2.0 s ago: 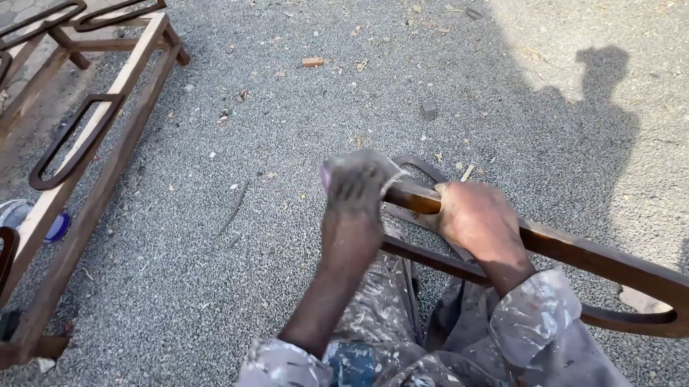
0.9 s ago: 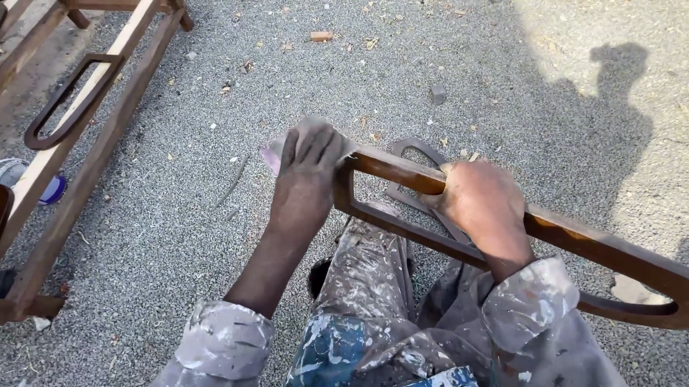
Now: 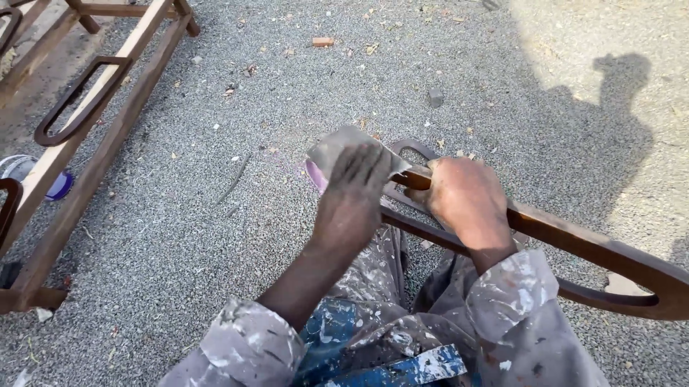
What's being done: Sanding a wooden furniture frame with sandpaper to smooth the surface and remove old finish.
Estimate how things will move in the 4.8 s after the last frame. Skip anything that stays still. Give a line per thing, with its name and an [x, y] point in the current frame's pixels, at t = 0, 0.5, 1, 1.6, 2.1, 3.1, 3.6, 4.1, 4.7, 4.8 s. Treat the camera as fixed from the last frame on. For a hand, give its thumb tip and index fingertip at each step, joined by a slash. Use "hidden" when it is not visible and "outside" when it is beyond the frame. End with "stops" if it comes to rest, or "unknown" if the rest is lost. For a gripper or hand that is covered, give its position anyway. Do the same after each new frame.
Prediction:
brown wooden armrest frame: [517, 224] [514, 232] [507, 228] [474, 206] [432, 189] [415, 169] [423, 177] [423, 186] [415, 179] [419, 184]
folded gray and pink sandpaper: [350, 157] [340, 161] [298, 148] [298, 141] [309, 145] [394, 164] [409, 168] [383, 165] [316, 137] [315, 139]
left hand: [370, 192]/[387, 159] [368, 190]/[378, 161] [287, 149]/[295, 120] [326, 168]/[341, 139] [331, 179]/[350, 137] [432, 201]/[442, 165] [437, 193]/[451, 166] [408, 197]/[424, 168] [343, 162]/[360, 139] [342, 161]/[355, 139]
right hand: [429, 193]/[434, 190] [439, 205]/[430, 187] [436, 199]/[433, 190] [486, 230]/[522, 213] [446, 212]/[479, 207] [471, 207]/[471, 200] [462, 203]/[479, 186] [459, 209]/[476, 193] [544, 244]/[542, 232] [560, 254]/[557, 228]

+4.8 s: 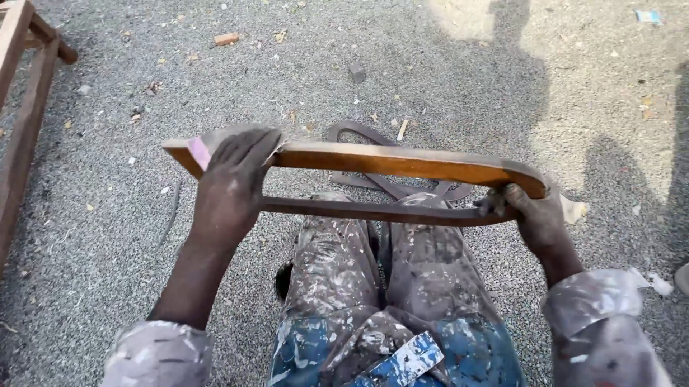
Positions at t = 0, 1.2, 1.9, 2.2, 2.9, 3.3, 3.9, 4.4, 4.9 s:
brown wooden armrest frame: [361, 161] [315, 168] [318, 169] [298, 168] [321, 181] [373, 168] [387, 163] [360, 155] [381, 153]
folded gray and pink sandpaper: [231, 146] [418, 160] [435, 167] [450, 166] [352, 174] [451, 179] [446, 164] [193, 150] [206, 167]
left hand: [270, 162]/[277, 134] [431, 178]/[464, 160] [432, 186]/[468, 168] [477, 194]/[491, 178] [358, 179]/[380, 164] [466, 194]/[485, 165] [467, 179]/[466, 151] [224, 156]/[225, 139] [247, 169]/[239, 149]
right hand: [507, 191]/[498, 167] [498, 174]/[473, 180] [516, 159]/[485, 165] [460, 179]/[475, 161] [521, 172]/[472, 171] [598, 187]/[523, 187] [552, 154]/[528, 169] [480, 135]/[489, 148] [318, 169]/[302, 138]

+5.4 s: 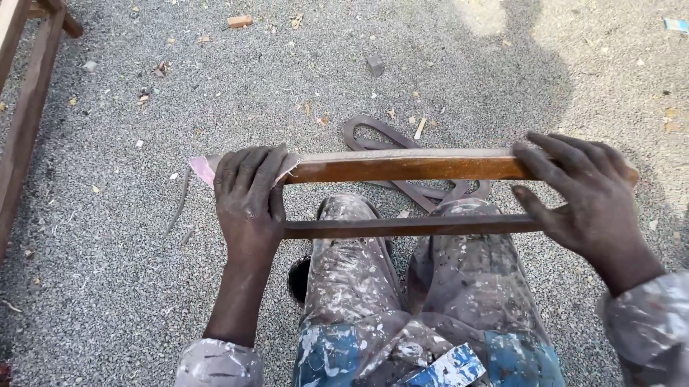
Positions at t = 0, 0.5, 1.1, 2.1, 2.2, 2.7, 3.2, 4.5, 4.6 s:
brown wooden armrest frame: [425, 170] [438, 170] [615, 111] [422, 205] [447, 217] [433, 206] [432, 207] [456, 217] [451, 210]
folded gray and pink sandpaper: [243, 167] [278, 163] [376, 142] [344, 189] [383, 186] [380, 187] [384, 187] [417, 188] [418, 180]
left hand: [278, 180]/[284, 151] [303, 178]/[308, 150] [374, 151]/[394, 119] [378, 215]/[376, 185] [413, 222]/[413, 187] [386, 201]/[387, 180] [389, 200]/[394, 178] [439, 218]/[445, 194] [442, 220]/[448, 196]
right hand: [516, 191]/[518, 148] [548, 180]/[542, 151] outside [417, 219]/[426, 199] [422, 224]/[431, 204] [435, 226]/[442, 211] [436, 232]/[440, 220] [436, 222]/[440, 203] [435, 224]/[439, 203]

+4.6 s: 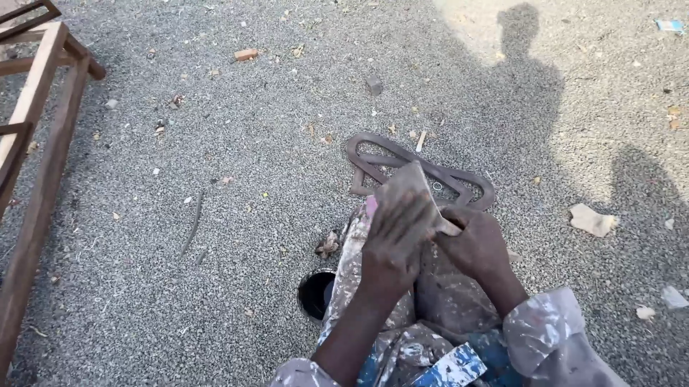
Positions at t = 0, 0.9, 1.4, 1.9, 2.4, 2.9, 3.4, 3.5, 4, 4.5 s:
brown wooden armrest frame: [445, 225] [463, 225] [454, 217] [480, 230] [481, 198] [604, 35] [405, 180] [401, 182] [367, 245] [359, 205]
folded gray and pink sandpaper: [405, 199] [425, 206] [426, 195] [445, 202] [394, 207] [375, 206] [370, 236] [369, 240] [376, 248] [437, 231]
left hand: [431, 235]/[434, 212] [435, 225]/[440, 206] [437, 220]/[437, 196] [466, 237]/[470, 214] [379, 196]/[388, 193] [345, 212]/[361, 207] [401, 262]/[405, 232] [394, 269]/[400, 240] [381, 267]/[388, 245] [454, 263]/[466, 236]
right hand: [431, 239]/[434, 219] [467, 244]/[468, 237] [458, 236]/[458, 222] [460, 234]/[464, 218] [503, 216]/[512, 189] outside [554, 196]/[572, 204] [542, 204]/[571, 201] [572, 200]/[553, 224] [543, 173]/[528, 202]

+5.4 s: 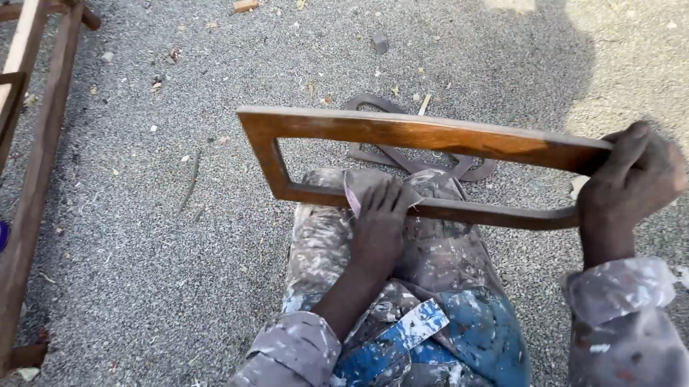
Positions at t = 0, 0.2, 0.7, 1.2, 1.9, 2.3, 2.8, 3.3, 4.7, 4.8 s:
brown wooden armrest frame: [441, 142] [450, 169] [389, 153] [407, 144] [421, 138] [425, 135] [399, 134] [405, 137] [422, 141] [417, 139]
folded gray and pink sandpaper: [379, 190] [387, 195] [396, 194] [340, 187] [337, 186] [340, 189] [351, 190] [351, 193] [319, 173] [327, 174]
left hand: [394, 220]/[403, 187] [394, 221]/[408, 191] [410, 229]/[412, 192] [370, 227]/[371, 197] [369, 215]/[364, 182] [335, 232]/[333, 187] [339, 216]/[332, 177] [348, 228]/[346, 187] [325, 198]/[323, 176] [340, 202]/[334, 179]
right hand: [624, 131]/[604, 155] [473, 173]/[511, 176] [348, 154]/[375, 137] [373, 146]/[390, 124] [374, 140]/[409, 123] [344, 143]/[357, 115] [262, 136]/[284, 115] [259, 131]/[291, 111] [275, 135]/[299, 116] [271, 138]/[294, 121]

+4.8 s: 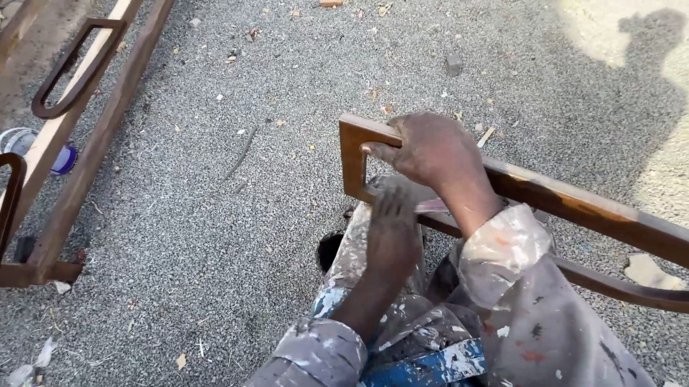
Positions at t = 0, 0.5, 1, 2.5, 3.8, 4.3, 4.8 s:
brown wooden armrest frame: [527, 193] [525, 192] [529, 205] [534, 204] [411, 179] [420, 167] [425, 163]
folded gray and pink sandpaper: [401, 195] [411, 195] [399, 200] [404, 199] [499, 261] [528, 269] [487, 264]
left hand: [407, 227]/[406, 202] [414, 222]/[413, 204] [399, 224]/[397, 198] [395, 230]/[400, 207] [501, 301]/[530, 266] [546, 307]/[564, 275] [502, 304]/[527, 270]
right hand: [371, 153]/[393, 139] [380, 147]/[410, 137] [383, 155]/[408, 141] [382, 156]/[409, 142] [555, 243]/[571, 239] [561, 238]/[563, 231] [562, 241]/[570, 243]

